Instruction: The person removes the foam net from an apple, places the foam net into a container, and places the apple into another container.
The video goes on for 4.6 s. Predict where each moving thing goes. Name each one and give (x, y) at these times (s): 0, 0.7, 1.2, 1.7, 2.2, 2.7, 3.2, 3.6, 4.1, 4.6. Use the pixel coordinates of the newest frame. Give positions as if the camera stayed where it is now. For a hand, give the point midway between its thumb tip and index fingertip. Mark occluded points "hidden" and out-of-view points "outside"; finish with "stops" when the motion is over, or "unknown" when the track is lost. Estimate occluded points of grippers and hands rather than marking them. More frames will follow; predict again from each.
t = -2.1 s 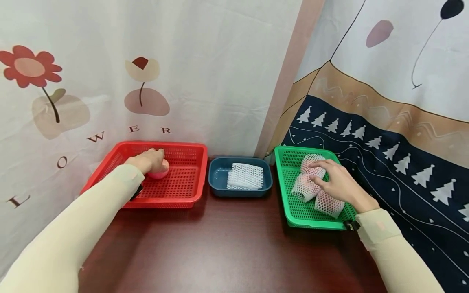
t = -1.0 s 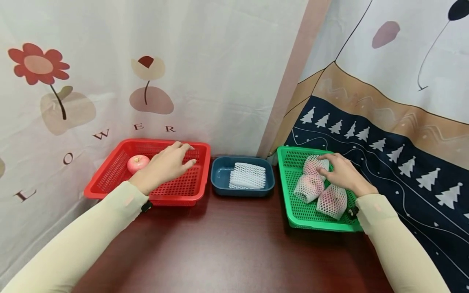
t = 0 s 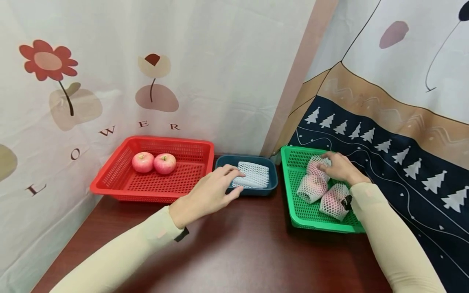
left hand: (237, 183) (266, 198) (277, 201) (283, 203) (290, 204) (294, 205) (294, 204) unknown
right hand: (314, 161) (313, 161) (312, 161) (311, 160) (309, 163) stops

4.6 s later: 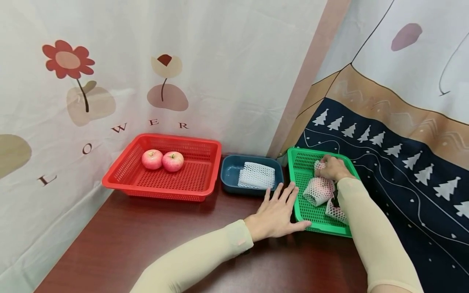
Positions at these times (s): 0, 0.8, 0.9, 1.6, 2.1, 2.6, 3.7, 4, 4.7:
red apple: (324, 169) (326, 163) (326, 162) (325, 155) (322, 154) (316, 155) (302, 164) (296, 167) (283, 180)
white foam net: (322, 168) (324, 163) (324, 163) (324, 158) (321, 155) (314, 156) (300, 164) (295, 167) (282, 180)
right hand: (314, 168) (316, 160) (316, 159) (315, 154) (313, 152) (306, 154) (292, 161) (286, 165) (270, 179)

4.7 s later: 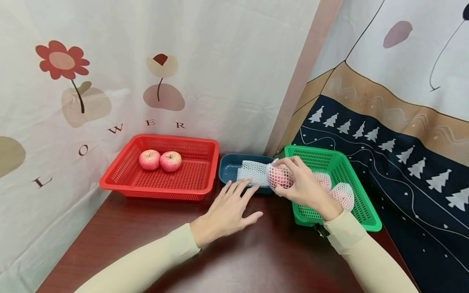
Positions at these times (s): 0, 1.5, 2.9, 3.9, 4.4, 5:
red apple: (281, 177) (251, 213) (251, 214) (252, 206) stops
white foam net: (280, 177) (249, 213) (248, 213) (249, 205) stops
left hand: (254, 200) (231, 206) (229, 205) (229, 203) (234, 203) (238, 206)
right hand: (268, 177) (241, 214) (242, 213) (243, 207) stops

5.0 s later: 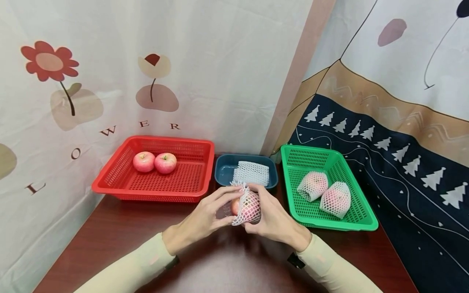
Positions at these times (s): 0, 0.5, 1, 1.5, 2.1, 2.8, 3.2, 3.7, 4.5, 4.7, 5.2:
red apple: (245, 207) (240, 208) (234, 205) (229, 203) (225, 201) (223, 201) (223, 201) stops
white foam net: (248, 205) (247, 207) (245, 204) (243, 202) (250, 206) (254, 201) (257, 192) (261, 181) (257, 167) (255, 166) (253, 163)
left hand: (234, 208) (235, 210) (231, 206) (227, 204) (224, 202) (221, 202) (221, 204) (223, 203) (226, 206) stops
right hand: (238, 205) (235, 204) (241, 205) (246, 203) (246, 200) (255, 197) (261, 190) (263, 178) (259, 161) (258, 159) (254, 154)

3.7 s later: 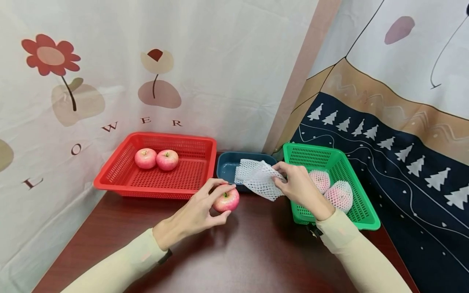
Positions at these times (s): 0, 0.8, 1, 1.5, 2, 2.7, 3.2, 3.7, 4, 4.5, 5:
white foam net: (264, 180) (260, 165) (258, 165) (257, 161) (256, 156) (253, 167) (252, 170) (251, 170) (252, 170) (257, 169) (257, 169)
left hand: (226, 201) (228, 204) (229, 205) (230, 206) (230, 207) (231, 207) (233, 207) (234, 207) (235, 207) (235, 203) (231, 198)
right hand: (266, 176) (261, 159) (260, 157) (257, 152) (257, 149) (246, 163) (242, 176) (243, 176) (244, 173) (248, 169) (248, 169)

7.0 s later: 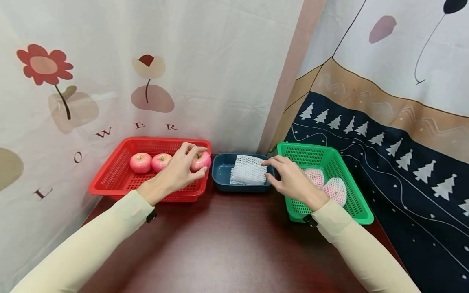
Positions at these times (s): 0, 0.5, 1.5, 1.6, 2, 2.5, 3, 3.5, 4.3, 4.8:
red apple: (200, 162) (191, 157) (183, 153) (182, 153) (183, 157) (184, 160) (183, 165) stops
left hand: (199, 159) (190, 155) (181, 153) (181, 153) (183, 155) (184, 159) (183, 161) (189, 157) (216, 167) (231, 182)
right hand: (257, 170) (266, 169) (282, 168) (284, 168) (289, 166) (293, 166) (298, 167) (299, 167) (304, 171) (300, 172)

